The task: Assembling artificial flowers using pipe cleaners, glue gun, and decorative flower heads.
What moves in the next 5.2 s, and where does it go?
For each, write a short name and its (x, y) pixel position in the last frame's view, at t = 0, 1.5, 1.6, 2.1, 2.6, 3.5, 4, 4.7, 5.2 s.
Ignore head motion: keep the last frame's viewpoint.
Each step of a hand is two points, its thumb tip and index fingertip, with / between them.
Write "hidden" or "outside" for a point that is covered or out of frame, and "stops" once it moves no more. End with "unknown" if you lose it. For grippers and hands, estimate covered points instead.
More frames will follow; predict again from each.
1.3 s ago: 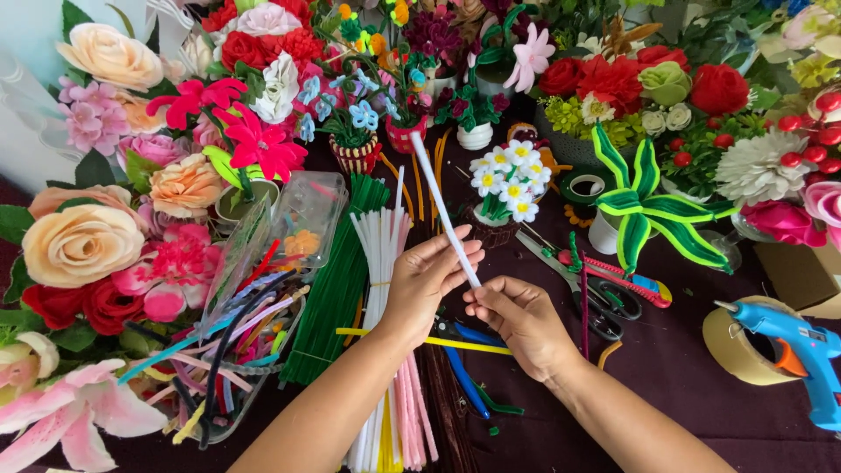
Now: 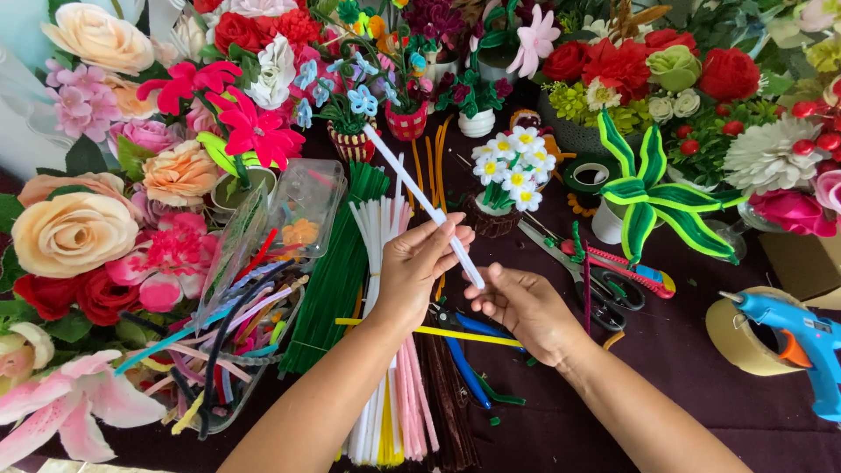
white pipe cleaner: (426, 206) (495, 260) (495, 260) (489, 287) (481, 305) (467, 261) (471, 257) (421, 232) (466, 249)
blue-handled wire cutters: (460, 342) (460, 342) (460, 342) (460, 342) (460, 342) (460, 342) (460, 342) (488, 292) (518, 269)
left hand: (453, 227)/(460, 212) (496, 269)/(503, 261) (496, 270)/(502, 261) (504, 271)/(507, 257) (501, 291)/(511, 280) (471, 239)/(480, 232) (475, 240)/(481, 230) (413, 212)/(421, 198) (468, 241)/(477, 230)
right hand: (491, 269)/(468, 278) (507, 268)/(505, 260) (497, 274)/(496, 257) (498, 268)/(499, 248) (504, 288)/(504, 257) (489, 282)/(470, 294) (471, 296)/(466, 312) (499, 295)/(499, 288) (512, 273)/(496, 246)

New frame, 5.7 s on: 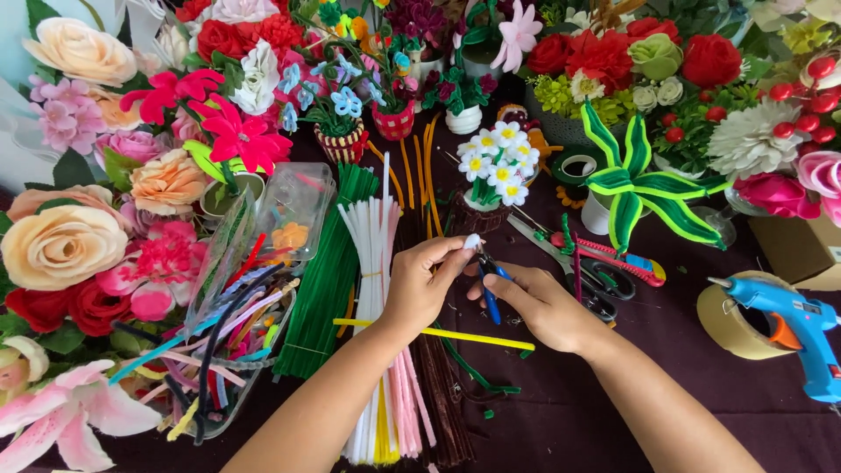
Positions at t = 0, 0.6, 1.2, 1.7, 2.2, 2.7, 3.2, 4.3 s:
left hand: (468, 248)/(474, 243) (471, 248)/(481, 245) (474, 250)/(478, 256) (476, 250)/(480, 258) (472, 257)/(480, 253) (471, 257)/(470, 262) (468, 258)/(477, 266) (465, 254)/(475, 250)

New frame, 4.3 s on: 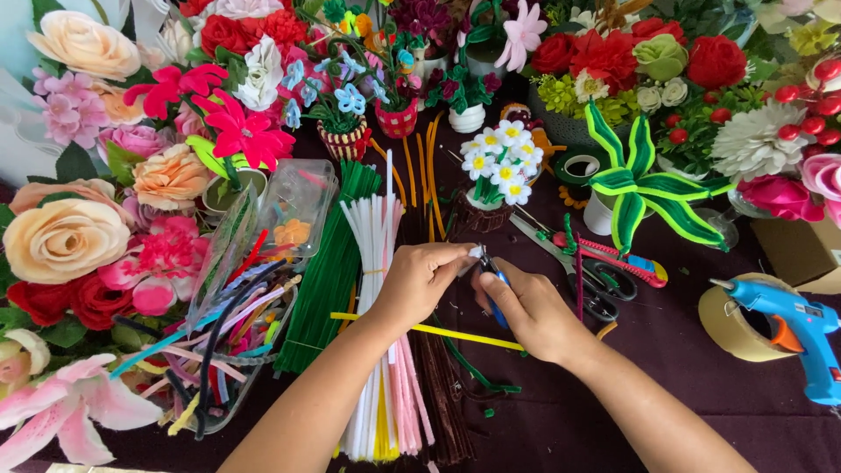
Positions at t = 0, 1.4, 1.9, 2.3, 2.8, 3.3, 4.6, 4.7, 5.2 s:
white pipe cleaner: (473, 255) (432, 236) (435, 239) (437, 241) (440, 244) (406, 215) (488, 234) (490, 249) (490, 264)
blue-handled wire cutters: (493, 282) (465, 284) (461, 287) (458, 290) (459, 294) (446, 267) (474, 271) stops
left hand: (467, 253)/(477, 249) (427, 215)/(431, 206) (431, 220)/(434, 209) (432, 221)/(436, 213) (438, 225)/(441, 218) (393, 204)/(394, 191) (493, 238)/(490, 226) (487, 236)/(485, 226) (491, 250)/(492, 238)
right hand: (486, 273)/(483, 306) (475, 296)/(479, 257) (471, 300)/(472, 262) (464, 299)/(476, 270) (465, 300)/(482, 287) (447, 276)/(466, 254) (503, 266)/(498, 258) (502, 264)/(492, 261) (491, 278)/(486, 274)

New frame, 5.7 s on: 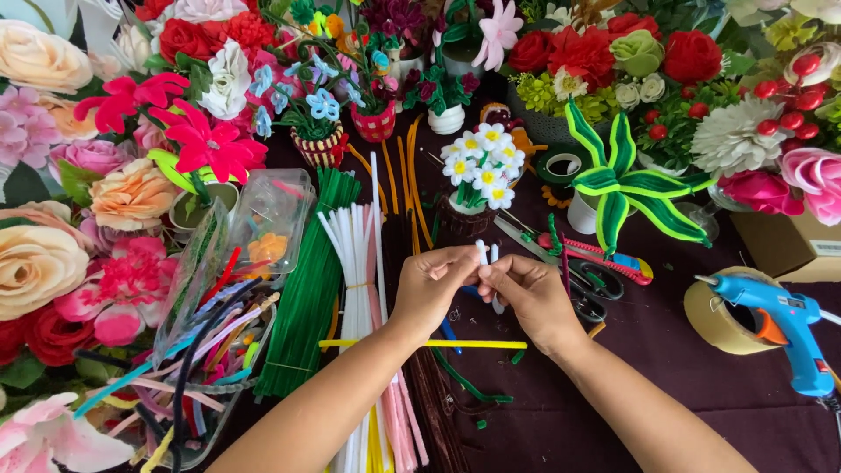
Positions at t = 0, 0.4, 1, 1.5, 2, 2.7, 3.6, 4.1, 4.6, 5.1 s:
white pipe cleaner: (482, 255) (473, 258) (462, 253) (470, 282) (475, 287) (442, 261) (458, 282) (467, 285) (460, 285) (447, 266)
short white pipe cleaner piece: (497, 282) (497, 282) (497, 282) (499, 277) (498, 263) (463, 250) (479, 275) (489, 258) (477, 259) (459, 252)
left hand: (481, 257)/(484, 245) (474, 250)/(480, 246) (460, 244)/(464, 240) (473, 267)/(477, 254) (487, 265)/(486, 258) (449, 235)/(450, 237) (475, 260)/(476, 254) (476, 261)/(479, 256) (475, 253)/(479, 252) (454, 242)/(453, 229)
right hand: (482, 270)/(481, 283) (475, 276)/(473, 286) (504, 262)/(507, 254) (505, 285)/(497, 278) (493, 279)/(490, 270) (479, 280)/(474, 283) (488, 281)/(478, 278) (483, 268)/(482, 278) (475, 275)/(469, 287) (498, 292)/(494, 288)

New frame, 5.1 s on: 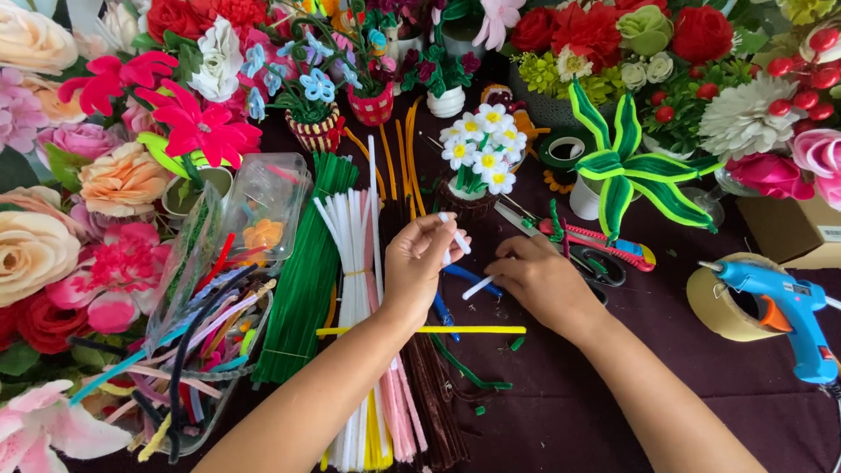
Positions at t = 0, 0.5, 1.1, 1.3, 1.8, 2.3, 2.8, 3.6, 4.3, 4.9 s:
white pipe cleaner: (447, 252) (461, 271) (478, 294) (471, 285) (455, 266) (465, 274) (459, 273) (459, 268) stops
short white pipe cleaner piece: (478, 286) (484, 261) (495, 286) (497, 286) (472, 255) (477, 250) (474, 249) (475, 245) (473, 245) (471, 252)
left hand: (453, 228)/(453, 215) (482, 247)/(484, 240) (501, 271)/(503, 272) (501, 274)/(503, 270) (471, 240)/(473, 239) (481, 254)/(480, 238) (479, 259)/(481, 239) (475, 240)/(479, 235) (475, 240)/(476, 230) (469, 236)/(474, 230)
right hand: (498, 279)/(494, 275) (473, 279)/(473, 271) (499, 248)/(500, 247) (513, 246)/(504, 253) (490, 273)/(477, 272) (471, 273)/(473, 269) (471, 268)/(470, 266) (484, 258)/(483, 252) (473, 265)/(468, 269) (470, 269)/(464, 276)

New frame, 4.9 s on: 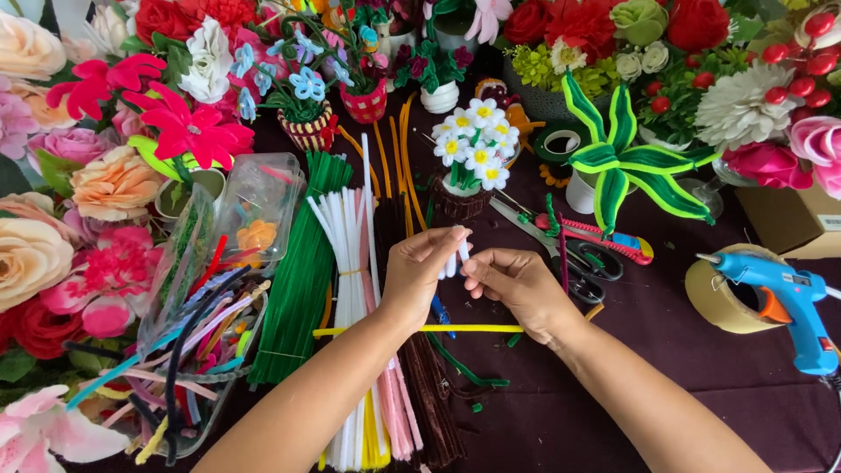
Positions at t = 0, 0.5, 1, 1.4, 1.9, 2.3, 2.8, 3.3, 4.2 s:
white pipe cleaner: (449, 264) (466, 263) (475, 265) (481, 265) stops
short white pipe cleaner piece: hidden (478, 250) (486, 256) (493, 260) stops
short white pipe cleaner piece: (463, 250) (498, 251) (486, 249) hidden hidden hidden hidden hidden hidden
left hand: (462, 233)/(467, 227) (465, 248)/(472, 222) (468, 249)/(473, 214) (459, 246)/(435, 204) (406, 246)/(380, 208) (392, 254)/(365, 216) (376, 279)/(353, 243) (414, 267)/(379, 221) (436, 285)/(395, 221)
right hand: (464, 266)/(458, 273) (515, 262)/(516, 267) (480, 260)/(481, 254) (479, 237)/(477, 235) (289, 295)/(282, 301) (304, 277)/(275, 277) (291, 267)/(287, 267) (281, 282)/(285, 279) (436, 106)/(436, 103)

